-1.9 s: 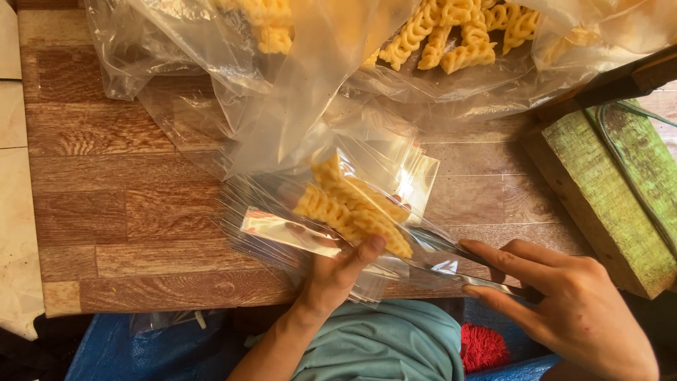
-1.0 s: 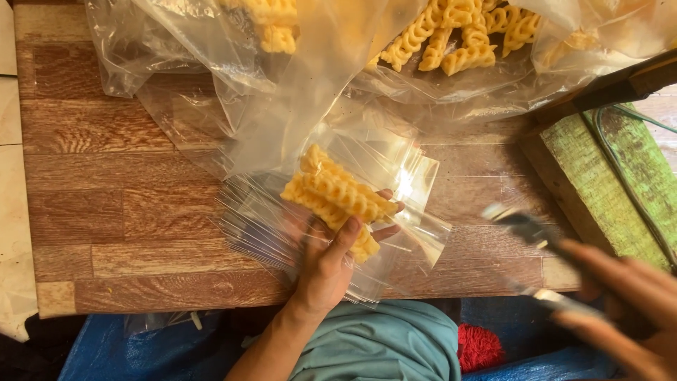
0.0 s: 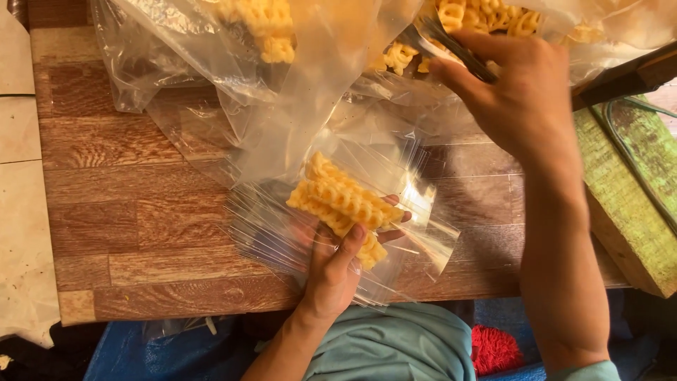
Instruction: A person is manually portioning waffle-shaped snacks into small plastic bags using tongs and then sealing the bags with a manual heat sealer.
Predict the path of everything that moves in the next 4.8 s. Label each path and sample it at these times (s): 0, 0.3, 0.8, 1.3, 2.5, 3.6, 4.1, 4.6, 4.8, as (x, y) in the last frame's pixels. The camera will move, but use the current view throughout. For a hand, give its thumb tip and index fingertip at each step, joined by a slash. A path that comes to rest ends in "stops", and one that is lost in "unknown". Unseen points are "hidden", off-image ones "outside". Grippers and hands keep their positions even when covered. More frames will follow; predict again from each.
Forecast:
metal tongs: (457, 51) (539, 193) (534, 322) (514, 291) (513, 281) (486, 159) (509, 168) stops
small clear bag of waffle snacks: (355, 214) (348, 211) (360, 211) (359, 213) (349, 206) (351, 205) (369, 204) (451, 244) (432, 243)
long yellow waffle snack: hidden (495, 114) (449, 292) (417, 258) (368, 222) (343, 219) (364, 222) hidden hidden
left hand: (364, 226)/(369, 192) (356, 223)/(367, 188) (374, 228)/(377, 199) (388, 244)/(376, 198) (359, 225)/(362, 197) (355, 234)/(375, 199) (387, 243)/(384, 191) unknown
right hand: (431, 68)/(446, 35) (543, 219)/(537, 173) (546, 350)/(525, 287) (510, 319)/(495, 253) (525, 311)/(528, 249) (465, 169)/(513, 138) (509, 268)/(520, 204) (509, 219)/(489, 207) (477, 214)/(459, 196)

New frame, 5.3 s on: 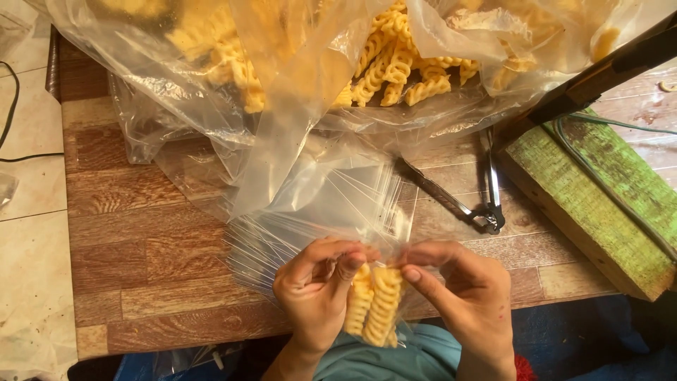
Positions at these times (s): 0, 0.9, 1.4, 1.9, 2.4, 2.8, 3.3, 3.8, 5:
small clear bag of waffle snacks: (376, 296) (382, 285) (387, 280) (388, 274) (389, 268) (390, 260) (412, 249) (513, 248) outside
left hand: (362, 259)/(357, 248) (340, 253)/(344, 242) (348, 261)/(350, 259) (346, 256)/(348, 240) (347, 246)/(345, 240) (353, 233)/(344, 213) (377, 218)/(375, 208) (488, 191)/(485, 185) outside
right hand: (405, 274)/(405, 255) (454, 255)/(448, 246) (462, 255)/(467, 248) (451, 248)/(462, 237) (470, 240)/(481, 239) (458, 235)/(468, 219) (486, 224)/(483, 214) (614, 235)/(613, 237) outside

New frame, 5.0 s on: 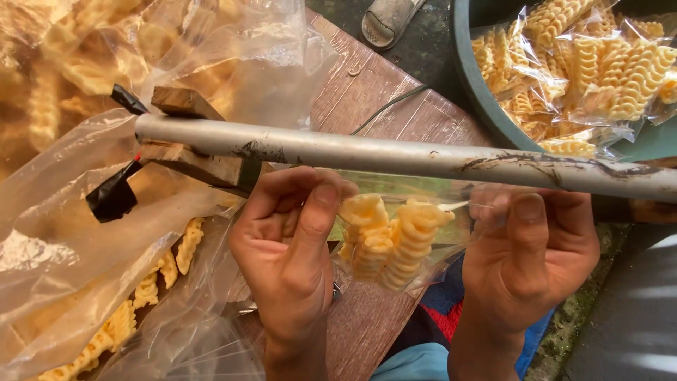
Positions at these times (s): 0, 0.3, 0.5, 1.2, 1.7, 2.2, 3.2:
small clear bag of waffle snacks: (397, 235) (395, 232) (394, 233) (398, 254) outside outside outside
left hand: (331, 189)/(324, 182) (332, 184)/(323, 180) (330, 185)/(322, 178) (333, 230)/(328, 222) outside outside outside
right hand: (524, 195)/(522, 205) (530, 195)/(534, 179) (530, 193)/(535, 178) (509, 215)/(512, 214) (473, 361)/(469, 319) outside outside/(388, 358)

